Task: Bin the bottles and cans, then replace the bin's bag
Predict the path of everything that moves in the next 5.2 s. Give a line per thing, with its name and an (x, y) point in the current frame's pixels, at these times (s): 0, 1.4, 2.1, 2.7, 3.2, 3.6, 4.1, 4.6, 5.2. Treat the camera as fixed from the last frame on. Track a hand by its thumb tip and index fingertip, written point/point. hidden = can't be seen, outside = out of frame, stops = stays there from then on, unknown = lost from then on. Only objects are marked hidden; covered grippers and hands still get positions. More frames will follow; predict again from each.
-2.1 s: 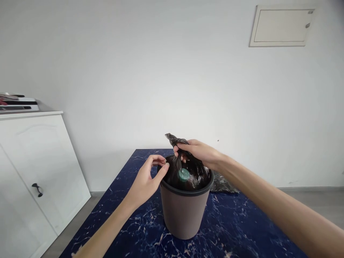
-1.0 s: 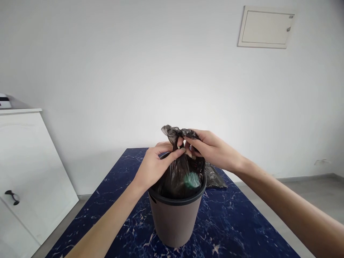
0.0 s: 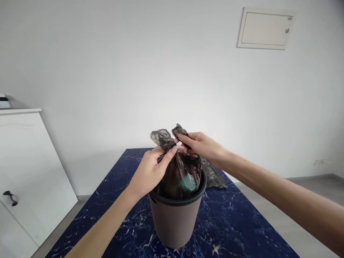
filled black trash bag: (180, 172) (181, 174) (184, 179) (180, 179) (177, 178) (176, 178) (175, 181) (177, 182) (175, 178)
left hand: (178, 148)/(183, 160) (177, 152)/(182, 160) (180, 160)/(184, 166) (172, 157)/(176, 163) (174, 152)/(178, 146) (175, 153)/(173, 155) (158, 165)/(155, 169) (170, 176)/(169, 166) (165, 156)/(161, 154)
right hand: (175, 133)/(176, 146) (178, 141)/(185, 156) (171, 136)/(182, 155) (188, 158)/(180, 164) (185, 155)/(176, 152) (188, 162)/(179, 159) (213, 171)/(192, 167) (207, 171)/(194, 169) (217, 171)/(206, 169)

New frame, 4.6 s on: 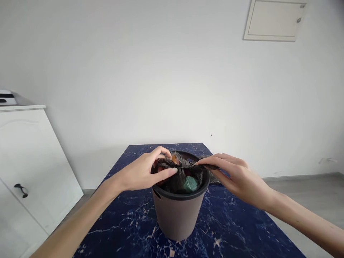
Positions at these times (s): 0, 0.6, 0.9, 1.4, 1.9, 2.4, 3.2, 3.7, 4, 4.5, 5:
filled black trash bag: (181, 176) (179, 173) (179, 175) (181, 182) (175, 175) (179, 167) (180, 183) (183, 178) (185, 171) (188, 160) (301, 146)
left hand: (174, 170)/(173, 161) (169, 151)/(165, 150) (168, 153)/(164, 152) (179, 147)/(175, 144) (119, 183)/(127, 184) (140, 236)/(144, 245) (144, 242)/(146, 252) (145, 241)/(147, 251) (146, 242)/(147, 251) (147, 247)/(148, 253) (147, 249)/(148, 255)
right hand: (211, 166)/(198, 164) (221, 166)/(210, 165) (215, 168)/(207, 168) (175, 169)/(194, 175) (186, 173)/(189, 176) (185, 148)/(187, 151) (176, 173)/(197, 176) (188, 168)/(189, 171) (187, 148)/(188, 149) (204, 127)/(204, 130) outside

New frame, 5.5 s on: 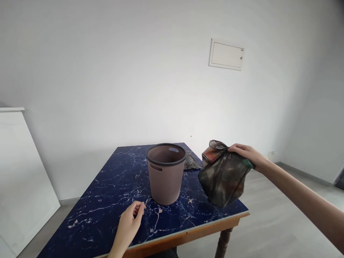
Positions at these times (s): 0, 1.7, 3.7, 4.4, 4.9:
filled black trash bag: (225, 174) (211, 182) stops
empty black bin liner: (191, 163) (191, 159) (193, 173) (156, 215) (141, 243)
right hand: (226, 150)/(229, 153) (194, 159)/(193, 159) (213, 166)/(210, 167) outside/(157, 199) (189, 191)/(181, 190)

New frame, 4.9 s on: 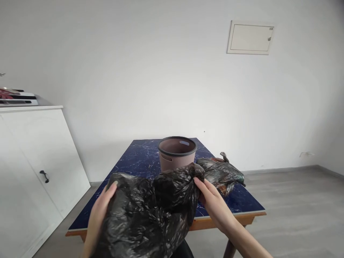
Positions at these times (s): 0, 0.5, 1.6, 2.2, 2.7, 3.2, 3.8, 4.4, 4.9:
empty black bin liner: (150, 214) (148, 214) (184, 238) (194, 231) (203, 233) (204, 216) (201, 220) (198, 222) (184, 217)
right hand: (196, 179)/(189, 178) (204, 194)/(205, 180) (170, 241)/(179, 242) (201, 203)/(203, 218) (203, 186)/(199, 189) unknown

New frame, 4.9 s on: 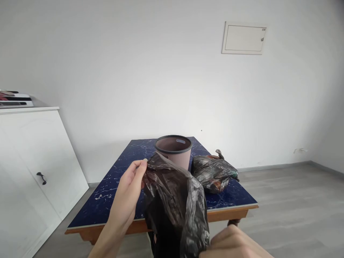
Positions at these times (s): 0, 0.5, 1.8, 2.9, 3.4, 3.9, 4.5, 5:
empty black bin liner: (176, 208) (163, 214) (156, 194) (180, 213) (195, 210) (190, 209) (179, 231) (175, 219)
left hand: (150, 160)/(152, 166) (148, 159)/(145, 162) (106, 139)/(97, 137) (142, 192)/(134, 221) (157, 212)/(162, 220) (122, 178)/(125, 169) (139, 229)/(148, 215) (141, 201)/(149, 195)

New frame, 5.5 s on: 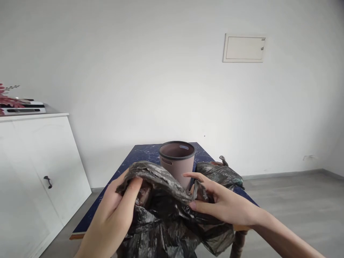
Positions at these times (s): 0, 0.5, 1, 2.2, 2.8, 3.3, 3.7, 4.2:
empty black bin liner: (169, 214) (168, 205) (174, 129) (172, 152) (174, 146) (176, 152) (174, 146) (175, 145)
left hand: (141, 175)/(148, 171) (158, 181)/(163, 182) (145, 125)/(150, 126) (161, 142)/(161, 143) (162, 135)/(162, 136) (164, 142)/(164, 148) (160, 138)/(160, 136) (163, 150)/(163, 152)
right hand: (191, 204)/(193, 207) (183, 188)/(177, 188) (198, 115)/(197, 115) (170, 156)/(170, 154) (182, 137)/(184, 140) (185, 144)/(190, 147) (186, 138)/(184, 139) (190, 145)/(189, 146)

